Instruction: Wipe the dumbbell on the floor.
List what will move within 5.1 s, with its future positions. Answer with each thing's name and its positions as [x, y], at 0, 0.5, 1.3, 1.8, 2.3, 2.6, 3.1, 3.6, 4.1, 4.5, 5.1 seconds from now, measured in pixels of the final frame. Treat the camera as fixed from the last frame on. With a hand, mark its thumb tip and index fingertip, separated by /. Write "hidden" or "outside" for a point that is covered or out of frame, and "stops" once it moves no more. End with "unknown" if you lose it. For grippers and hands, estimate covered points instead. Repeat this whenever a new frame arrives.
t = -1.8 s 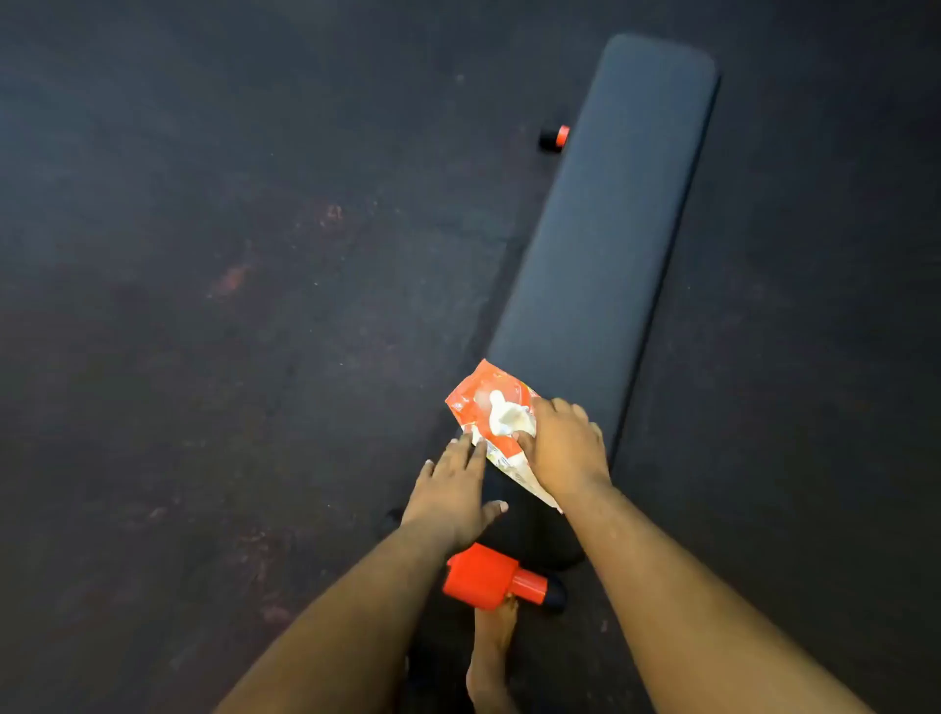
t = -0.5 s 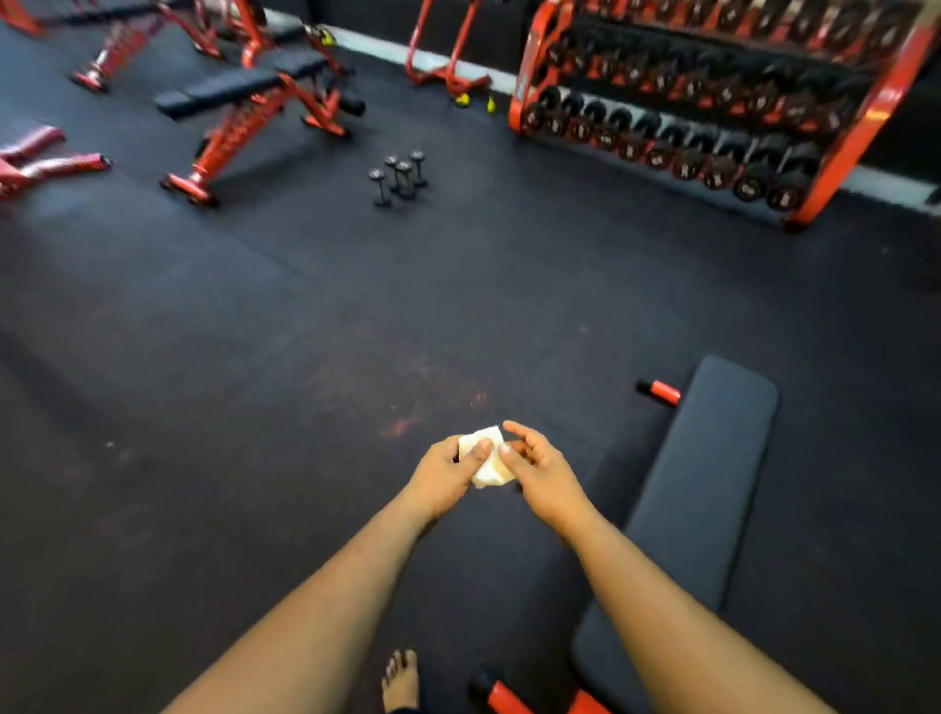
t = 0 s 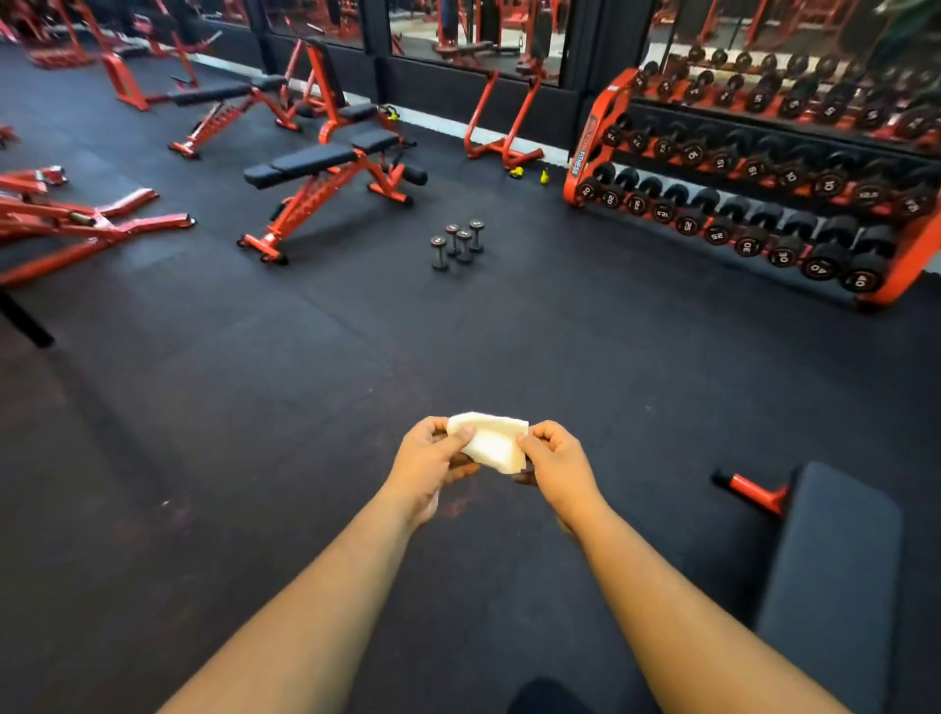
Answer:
white wet wipe: [491, 442] [478, 314] [449, 180] [457, 149] [447, 143] [441, 147] [454, 208] [448, 244] [416, 259] [412, 264] [412, 267]
black 2.5 dumbbell with red ring: [438, 253] [438, 253] [438, 253] [438, 253] [438, 253] [438, 253] [438, 253] [438, 252] [420, 266] stops
left hand: [472, 431]/[463, 433] [481, 280]/[474, 294] [438, 179]/[446, 175] [454, 156]/[455, 147] [444, 145]/[443, 145] [440, 148]/[440, 145] [447, 216]/[442, 212] [444, 249]/[445, 240] [416, 264]/[404, 258] [412, 272]/[404, 258] [410, 270]/[405, 260]
right hand: [524, 440]/[520, 448] [483, 302]/[480, 309] [458, 177]/[451, 175] [462, 153]/[463, 142] [451, 143]/[448, 141] [445, 145]/[440, 146] [457, 209]/[453, 208] [449, 244]/[447, 243] [420, 260]/[417, 258] [416, 265]/[412, 263] [420, 269]/[413, 263]

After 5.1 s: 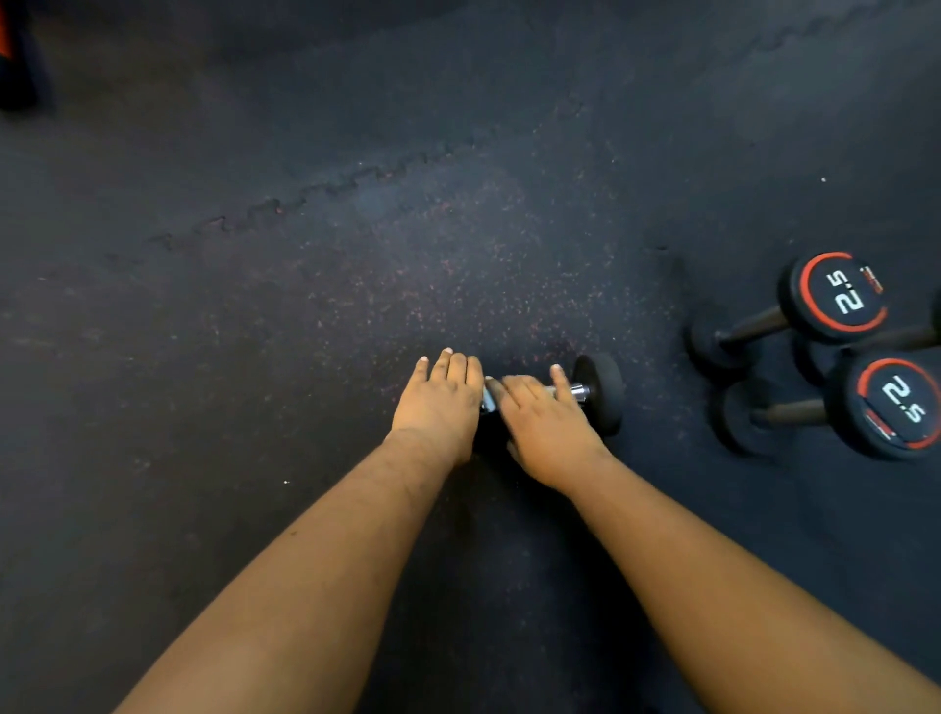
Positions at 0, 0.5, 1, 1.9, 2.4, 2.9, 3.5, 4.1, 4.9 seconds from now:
white wet wipe: [490, 397] [527, 394] [507, 398] [539, 390] [530, 393] [540, 440] [549, 420] [517, 419] [537, 396]
left hand: [465, 431]/[470, 348] [466, 443]/[471, 355] [463, 441]/[470, 355] [472, 452]/[470, 356] stops
right hand: [517, 433]/[501, 373] [533, 441]/[537, 384] [514, 436]/[520, 386] [556, 403]/[547, 358] [544, 414]/[531, 378] [543, 448]/[552, 426] [565, 395]/[554, 384] [532, 389]/[522, 384] [531, 435]/[522, 382]

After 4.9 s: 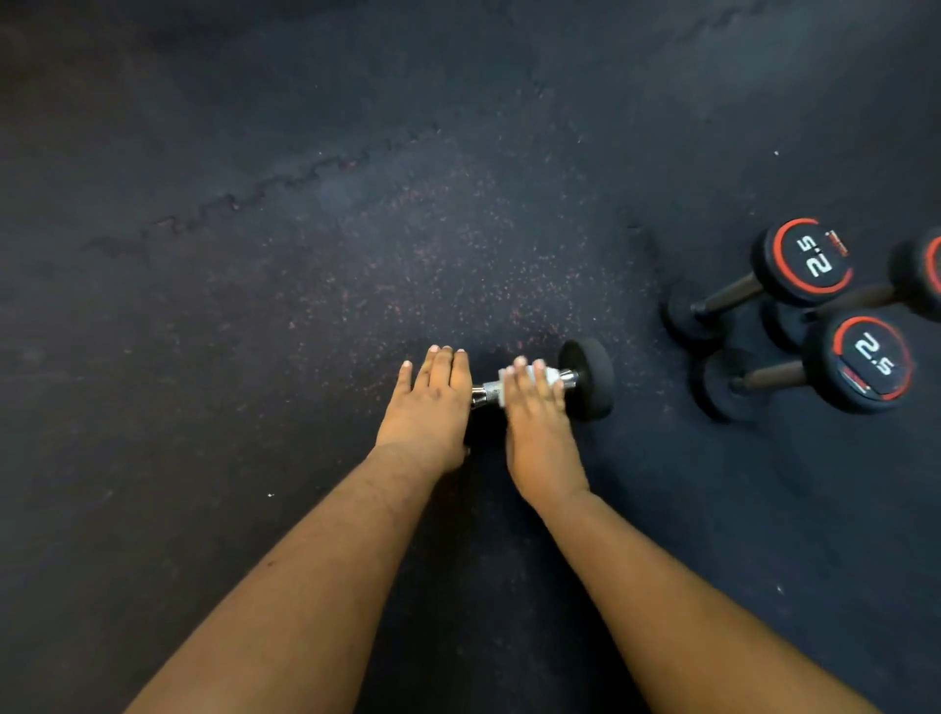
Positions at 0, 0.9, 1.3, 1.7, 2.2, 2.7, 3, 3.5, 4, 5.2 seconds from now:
white wet wipe: [526, 381] [517, 378] [513, 377] [505, 383] [498, 390] [525, 367] [520, 373] [512, 382] [649, 311] [820, 439]
black 2.5 dumbbell with red ring: [518, 387] [519, 388] [518, 387] [518, 389] [517, 379] [513, 379] [516, 380] [515, 383] [588, 297] [587, 284]
black 2.5 dumbbell with red ring: [801, 372] [801, 372] [801, 372] [801, 372] [801, 372] [801, 372] [801, 372] [801, 372] [801, 372] [779, 385]
left hand: [463, 442]/[457, 346] [459, 437]/[458, 346] [453, 433]/[458, 347] [464, 443]/[457, 347] [463, 438]/[454, 335] [462, 436]/[454, 331] [461, 439]/[454, 334] [468, 442]/[458, 339] [608, 348]/[625, 232] [818, 440]/[911, 336]
right hand: [523, 422]/[511, 369] [504, 408]/[502, 383] [491, 421]/[478, 377] [518, 426]/[514, 369] [496, 444]/[490, 385] [535, 416]/[539, 358] [496, 402]/[490, 378] [543, 408]/[515, 369] [659, 342]/[649, 300] [817, 473]/[829, 426]

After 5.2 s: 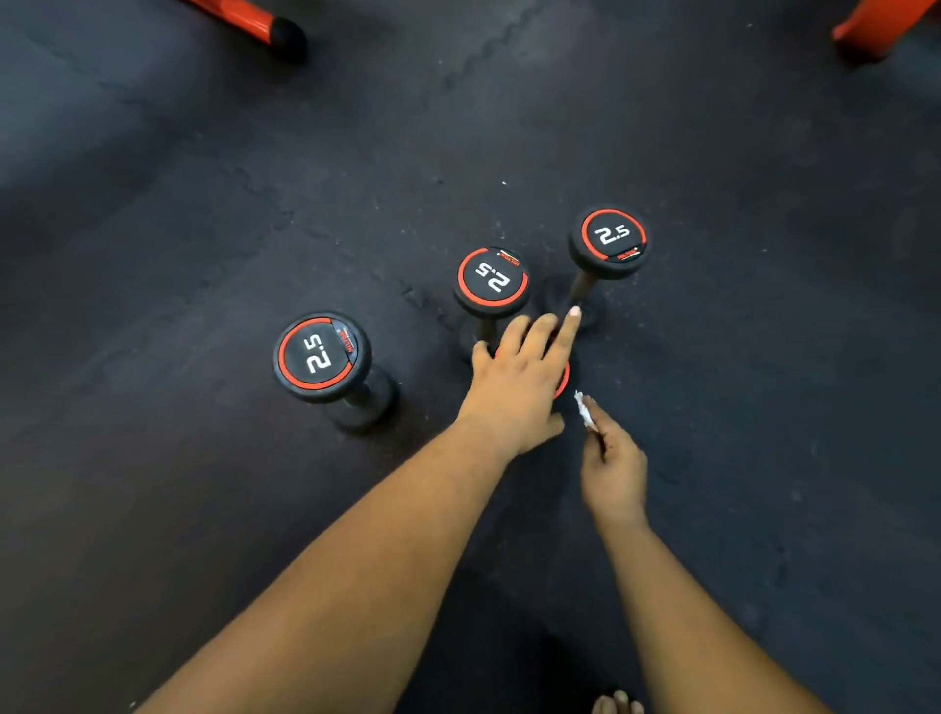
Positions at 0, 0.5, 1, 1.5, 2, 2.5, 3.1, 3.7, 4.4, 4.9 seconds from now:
white wet wipe: [585, 411] [424, 457] [411, 445] [408, 447] [418, 437] [405, 445] [380, 467] [433, 491] [406, 471] [418, 460]
black 2.5 dumbbell with red ring: [531, 383] [454, 436] [413, 452] [414, 450] [413, 450] [408, 453] stops
left hand: [559, 420]/[567, 314] [426, 524]/[398, 442] [379, 519]/[336, 434] stops
right hand: [596, 440]/[586, 398] [453, 468]/[419, 438] [425, 482]/[398, 439] [400, 507]/[379, 461] [409, 495]/[393, 456] [419, 453]/[415, 438] [415, 500]/[384, 457] [435, 498]/[439, 470] [405, 439]/[403, 436] [422, 428]/[409, 425]

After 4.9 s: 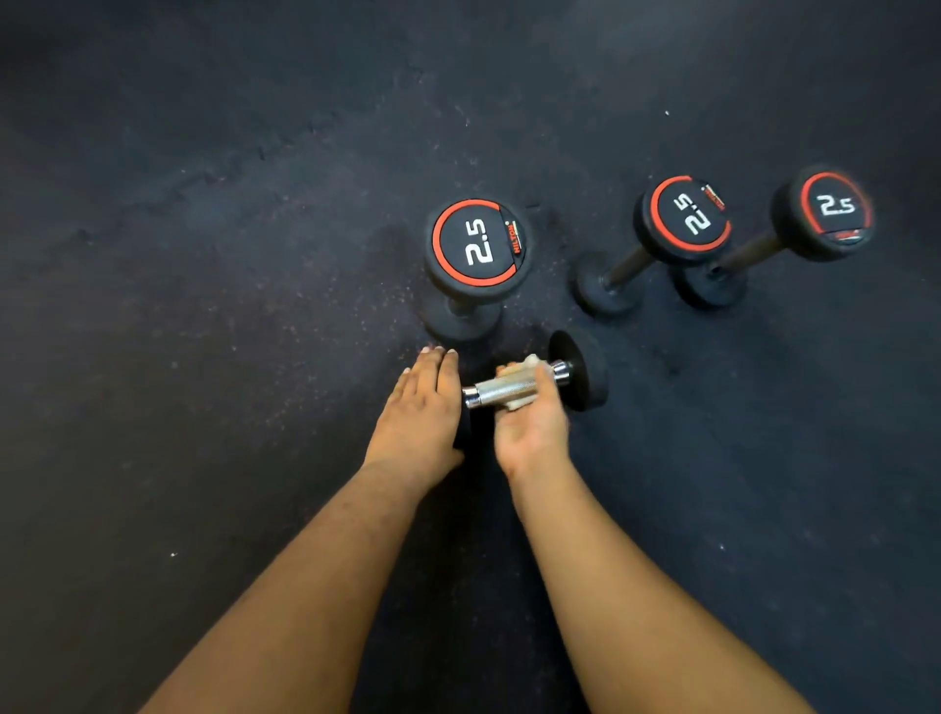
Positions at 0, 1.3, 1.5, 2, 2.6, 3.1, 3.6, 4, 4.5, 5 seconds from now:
white wet wipe: [520, 395] [507, 373] [511, 382] [482, 406] [504, 414] [482, 413] [553, 390] [688, 349] [689, 343] [519, 379]
black 2.5 dumbbell with red ring: [515, 384] [513, 385] [512, 385] [513, 382] [513, 391] [398, 359] [385, 327] stops
black 2.5 dumbbell with red ring: [654, 244] [654, 244] [654, 244] [654, 244] [654, 244] [654, 244] [654, 244] [654, 244] [617, 271] [522, 370]
left hand: [461, 444]/[448, 345] [461, 451]/[448, 342] [462, 449]/[448, 340] [465, 445]/[448, 341] [466, 460]/[447, 357] [431, 415]/[399, 284] [495, 347]/[421, 220] [699, 290]/[707, 167] [643, 330]/[657, 212] [510, 458]/[465, 373]
right hand: [534, 362]/[521, 355] [526, 390]/[522, 367] [534, 415]/[522, 368] [509, 435]/[484, 394] [528, 391]/[504, 385] [490, 389]/[477, 394] [561, 383]/[552, 368] [709, 340]/[687, 345] [709, 341]/[697, 332] [547, 399]/[524, 363]

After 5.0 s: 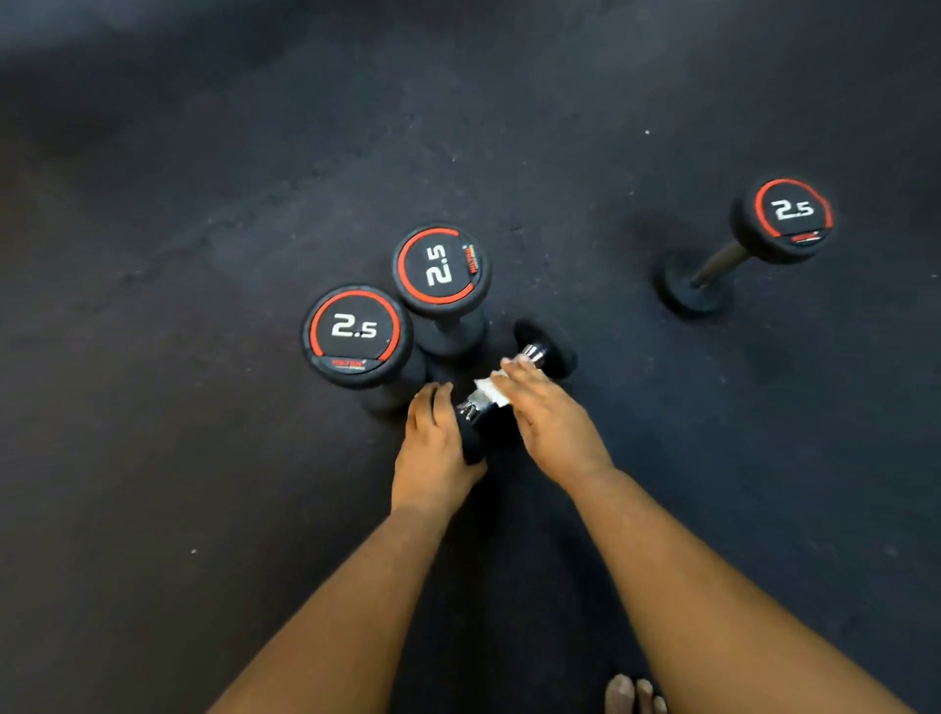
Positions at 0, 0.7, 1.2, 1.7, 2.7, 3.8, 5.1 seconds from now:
white wet wipe: [494, 389] [478, 393] [478, 388] [507, 369] [515, 414] [507, 387] [498, 387]
right hand: [521, 406]/[498, 374] [492, 440]/[471, 385] [493, 423]/[465, 390] [516, 401]/[500, 361] [517, 416]/[509, 401] [519, 355]/[506, 366] [523, 418]/[501, 367]

